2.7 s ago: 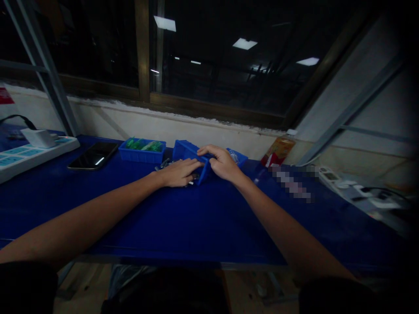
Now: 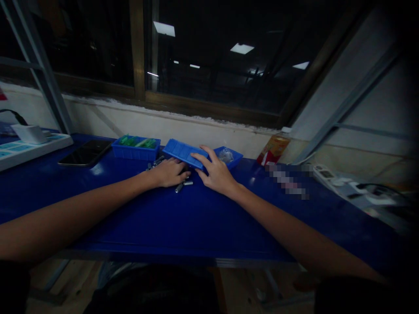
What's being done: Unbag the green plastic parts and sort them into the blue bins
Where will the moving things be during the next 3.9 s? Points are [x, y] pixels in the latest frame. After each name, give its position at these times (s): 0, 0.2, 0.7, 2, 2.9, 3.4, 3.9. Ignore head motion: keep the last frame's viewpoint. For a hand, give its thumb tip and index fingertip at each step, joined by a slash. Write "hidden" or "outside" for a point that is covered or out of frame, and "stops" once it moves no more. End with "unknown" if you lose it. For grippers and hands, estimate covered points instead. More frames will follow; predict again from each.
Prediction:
blue plastic bin: [229, 159] [229, 159] [229, 159] [224, 165] [231, 171] [226, 170] [227, 168]
pile of small metal cylinders: [172, 176] [172, 176] [172, 179] [179, 189] [174, 183] stops
bunch of clear bags of small parts: [226, 156] [226, 156] [226, 156] hidden [227, 166] [222, 164] [224, 164]
left hand: [190, 174]/[189, 168] [190, 174]/[186, 171] [192, 179]/[191, 167] [193, 175]/[187, 167] [200, 213]/[203, 199] unknown
right hand: [200, 170]/[191, 155] [201, 167]/[195, 151] [203, 158]/[205, 144] [211, 144]/[213, 145] [229, 166]/[234, 160] [233, 172]/[232, 156] [236, 167]/[236, 171]

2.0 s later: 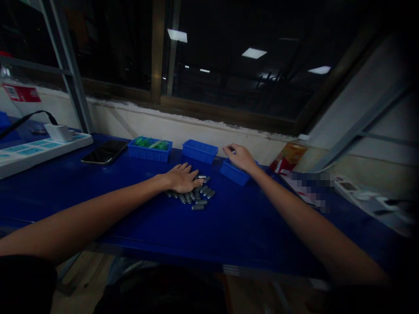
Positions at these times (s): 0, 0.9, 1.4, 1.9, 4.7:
blue plastic bin: [236, 171] [244, 177] [239, 175] [239, 174] [228, 162]
bunch of clear bags of small parts: hidden [238, 172] [233, 169] [235, 170] [214, 183]
left hand: [206, 180]/[198, 170] [216, 219]/[217, 204] unknown
right hand: [223, 149]/[224, 150] [241, 171]/[246, 166] [245, 178]/[244, 162] [249, 173]/[248, 177] [231, 176]/[227, 168]

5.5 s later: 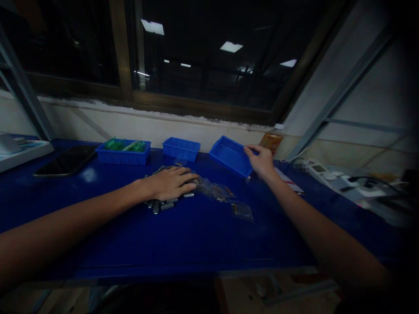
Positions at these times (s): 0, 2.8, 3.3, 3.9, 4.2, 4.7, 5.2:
blue plastic bin: [124, 153] [124, 153] [124, 153] [125, 150] [126, 151] [126, 151] [160, 145]
bunch of bagged green parts: [125, 146] [125, 146] [125, 146] [136, 144] [130, 146] [130, 147] [159, 156]
left hand: [196, 186]/[200, 177] [158, 161]/[161, 153] [157, 160]/[160, 152] [145, 145]/[130, 141] [147, 142]/[135, 139] [114, 137]/[111, 140] [142, 140]/[136, 134]

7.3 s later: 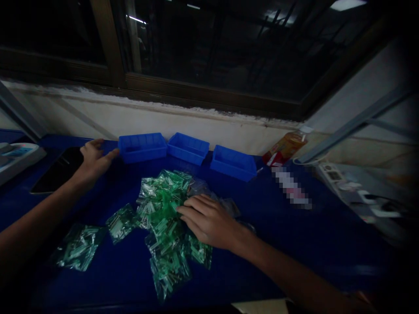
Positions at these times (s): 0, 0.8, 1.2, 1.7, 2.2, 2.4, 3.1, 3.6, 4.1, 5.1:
blue plastic bin: [234, 163] [234, 163] [237, 164] [228, 155] [229, 161] stops
left hand: [117, 152]/[100, 142] [146, 198]/[153, 177] [168, 152]/[164, 136] [168, 153]/[171, 139] [162, 160]/[168, 144] [162, 160]/[169, 146] [166, 162]/[169, 148] [174, 159]/[171, 147] [173, 161]/[170, 148] [165, 169]/[165, 155]
right hand: [186, 220]/[178, 213] [216, 210]/[215, 184] [202, 161]/[213, 146] [201, 159]/[205, 145] [198, 166]/[204, 150] [200, 166]/[204, 152] [201, 165]/[203, 152] [204, 166]/[208, 151] [204, 166]/[207, 151] [200, 169]/[201, 159]

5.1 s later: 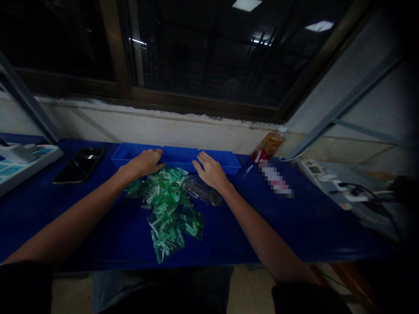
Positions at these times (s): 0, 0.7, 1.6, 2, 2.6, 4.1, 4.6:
small bag of green parts: hidden hidden [175, 164] [166, 164] [162, 163] [170, 169] [173, 168]
left hand: [164, 164]/[163, 153] [154, 176]/[157, 168] [167, 175]/[171, 171] [165, 165]/[163, 167] [162, 166]/[158, 160] [165, 175]/[167, 177] [167, 177]/[172, 175]
right hand: [193, 162]/[195, 156] [194, 159]/[195, 155] [177, 166]/[178, 162] [176, 175]/[168, 173] [168, 174]/[168, 169] [172, 168]/[173, 168] [169, 171]/[174, 165]

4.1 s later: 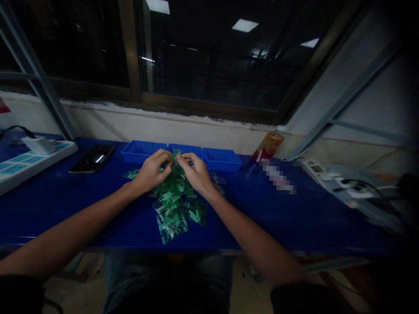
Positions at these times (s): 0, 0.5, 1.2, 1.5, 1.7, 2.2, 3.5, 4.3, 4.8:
left hand: [171, 165]/[173, 167] [173, 167]/[177, 166] [165, 152]/[169, 158] [169, 157]/[172, 155] [173, 164]/[180, 160] [171, 157]/[171, 159] [180, 169]/[180, 163] [169, 155]/[173, 151] [168, 155]/[174, 163]
right hand: [178, 157]/[179, 159] [175, 160]/[179, 157] [180, 164]/[175, 163] [185, 151]/[179, 162] [186, 152]/[181, 156] [181, 171]/[171, 161] [185, 154]/[180, 165] [183, 157]/[177, 160] [180, 163]/[172, 159]

